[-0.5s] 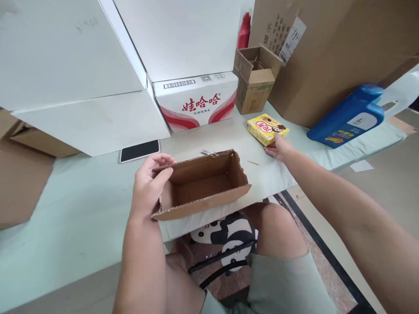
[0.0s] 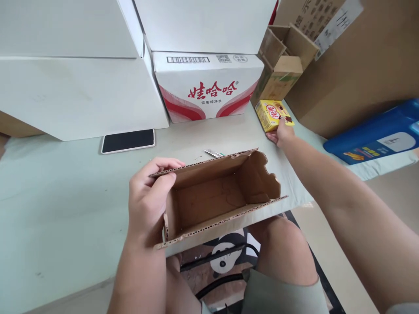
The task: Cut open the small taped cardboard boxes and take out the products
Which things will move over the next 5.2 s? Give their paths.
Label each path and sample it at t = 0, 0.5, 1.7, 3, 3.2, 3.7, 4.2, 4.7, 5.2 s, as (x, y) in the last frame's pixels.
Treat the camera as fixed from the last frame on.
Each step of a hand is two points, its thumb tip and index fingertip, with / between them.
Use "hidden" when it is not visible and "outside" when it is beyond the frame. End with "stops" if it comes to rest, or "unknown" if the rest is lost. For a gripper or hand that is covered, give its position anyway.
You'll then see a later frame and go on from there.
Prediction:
yellow snack box: (278, 114) (261, 93) (261, 93) hidden hidden hidden hidden hidden hidden
small open cardboard box: (219, 197) (219, 194) hidden (272, 79) (284, 74) stops
left hand: (173, 173)/(179, 171) (174, 175)/(180, 172) (117, 181)/(139, 181) (135, 173)/(154, 178) (135, 171)/(153, 177) (116, 175)/(143, 181) outside outside outside

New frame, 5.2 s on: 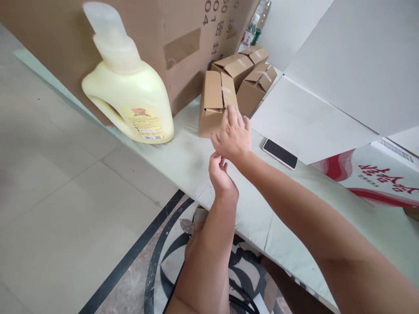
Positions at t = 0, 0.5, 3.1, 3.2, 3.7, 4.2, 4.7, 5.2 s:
small taped cardboard box: (218, 103) (258, 150) outside outside outside outside outside outside
green utility knife: (345, 230) (345, 230) (345, 230) (344, 229) outside outside outside outside
left hand: (218, 157)/(223, 151) (229, 159)/(227, 145) outside (372, 197)/(383, 193) (333, 211)/(317, 189) (342, 220)/(346, 222) (350, 260)/(350, 226) (353, 261)/(350, 226)
right hand: (217, 132)/(223, 110) (278, 187)/(292, 162) (352, 248)/(354, 240) (355, 248)/(353, 240) outside outside outside outside

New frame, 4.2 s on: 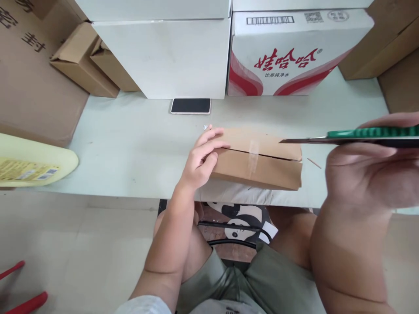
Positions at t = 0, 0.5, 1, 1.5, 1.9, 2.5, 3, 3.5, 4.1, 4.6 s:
small taped cardboard box: (254, 160) (258, 152) (264, 148) (263, 149) (264, 149) (268, 147) (292, 146) (270, 152) (270, 147) (276, 157)
green utility knife: (367, 137) (339, 154) (356, 154) (354, 154) (356, 154) (363, 147) outside (318, 152) (343, 148) (343, 148)
left hand: (214, 150)/(228, 147) (238, 178)/(232, 147) (241, 177)/(234, 147) (241, 178)/(234, 149) (242, 179)/(234, 148) (235, 173)/(229, 147) (236, 169)/(230, 143) (226, 173)/(215, 148) (228, 165)/(228, 146) (220, 174)/(219, 158)
right hand: outside (393, 151)/(383, 155) (399, 150)/(373, 154) (375, 152)/(364, 154) (379, 147)/(368, 153) (354, 144)/(349, 146) outside (284, 150)/(287, 145) (304, 161)/(288, 147) (300, 173)/(277, 164)

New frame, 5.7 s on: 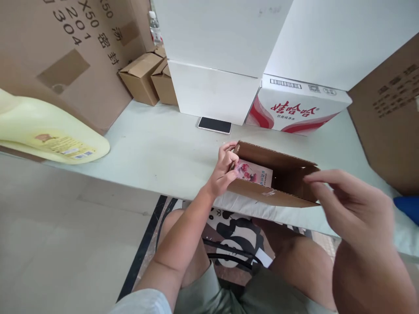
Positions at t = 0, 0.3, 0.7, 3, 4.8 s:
small taped cardboard box: (274, 175) (268, 181) (270, 176) (219, 142) (219, 142)
pink product box: (253, 174) (260, 172) (257, 169) (343, 177) (322, 161)
left hand: (242, 169)/(239, 167) (244, 170)/(242, 170) (244, 171)/(241, 169) (195, 163)/(176, 127) (323, 148)/(310, 151)
right hand: (314, 182)/(303, 183) (268, 183)/(259, 173) (268, 173)/(259, 166) (357, 197)/(396, 193) (347, 167)/(319, 161)

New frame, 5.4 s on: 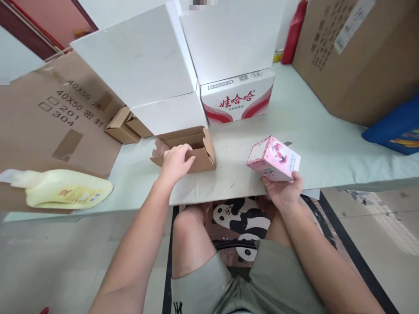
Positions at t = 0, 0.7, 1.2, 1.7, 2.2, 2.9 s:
small taped cardboard box: (185, 149) (198, 143) (198, 143) (200, 141) (200, 143) (275, 118)
pink product box: (274, 160) (299, 132) (294, 111) hidden hidden hidden
left hand: (194, 157)/(193, 155) (218, 151)/(217, 152) (217, 153)/(215, 153) (214, 150)/(215, 151) (214, 154)/(214, 156) (210, 161)/(207, 154)
right hand: (293, 170)/(281, 161) (316, 134)/(312, 130) (298, 116)/(298, 119) unknown

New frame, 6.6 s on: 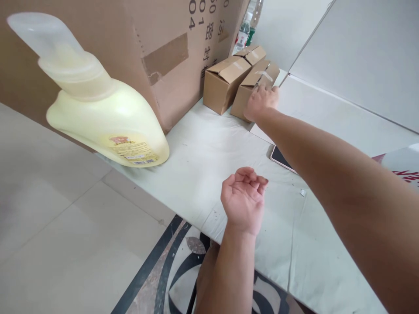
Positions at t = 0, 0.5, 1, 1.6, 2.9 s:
small taped cardboard box: (253, 109) (254, 141) outside outside outside
green utility knife: (413, 285) (413, 285) (413, 285) (413, 285) outside
left hand: (234, 173)/(246, 175) (212, 181)/(216, 182) (380, 265)/(388, 245) outside/(399, 251) outside/(385, 239)

